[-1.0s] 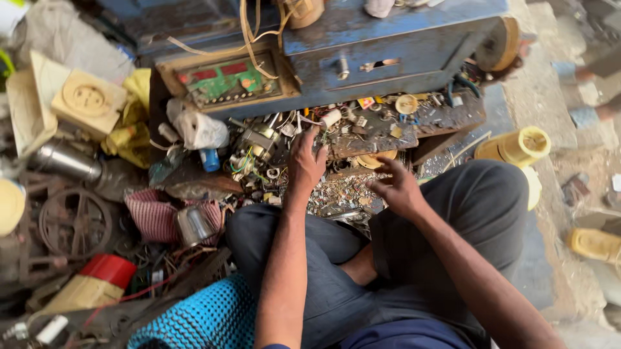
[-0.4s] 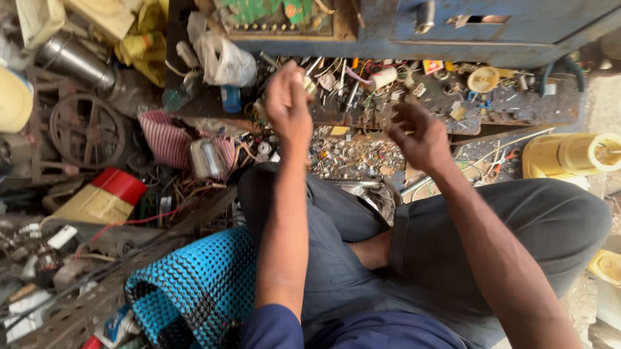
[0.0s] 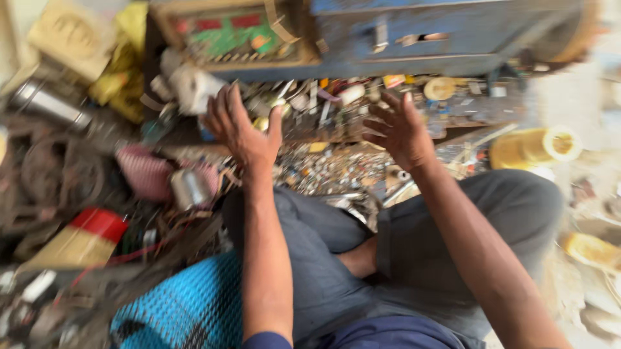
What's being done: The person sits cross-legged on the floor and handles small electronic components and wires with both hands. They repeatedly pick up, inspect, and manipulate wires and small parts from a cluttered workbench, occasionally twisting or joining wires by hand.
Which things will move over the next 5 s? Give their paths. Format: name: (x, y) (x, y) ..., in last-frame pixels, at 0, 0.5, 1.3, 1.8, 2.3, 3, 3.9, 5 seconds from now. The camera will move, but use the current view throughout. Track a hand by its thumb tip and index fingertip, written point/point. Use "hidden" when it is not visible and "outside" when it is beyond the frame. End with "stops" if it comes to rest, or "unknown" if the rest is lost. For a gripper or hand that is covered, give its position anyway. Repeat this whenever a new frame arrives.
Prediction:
left hand: (282, 108)/(241, 85) (388, 154)/(389, 104) (397, 182)/(403, 135) (390, 193)/(396, 136) (380, 167)/(404, 137) (383, 204)/(397, 133) (377, 181)/(394, 134) (380, 183)/(398, 134)
right hand: (413, 97)/(384, 92) (395, 139)/(416, 107) (380, 153)/(360, 128) (357, 152)/(355, 133) (361, 164)/(366, 126) (359, 160)/(364, 129) stops

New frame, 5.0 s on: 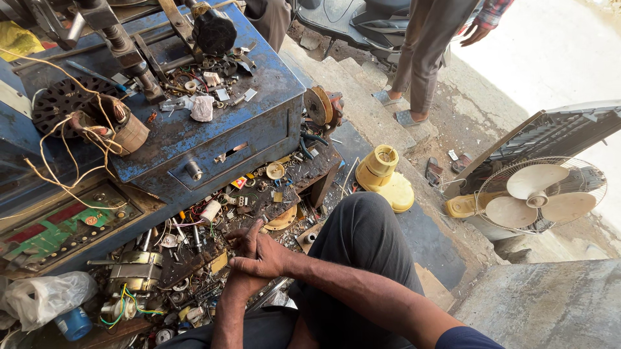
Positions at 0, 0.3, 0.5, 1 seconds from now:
left hand: (276, 266)/(257, 222) (290, 280)/(258, 221) (284, 271)/(256, 223) (275, 255)/(259, 214)

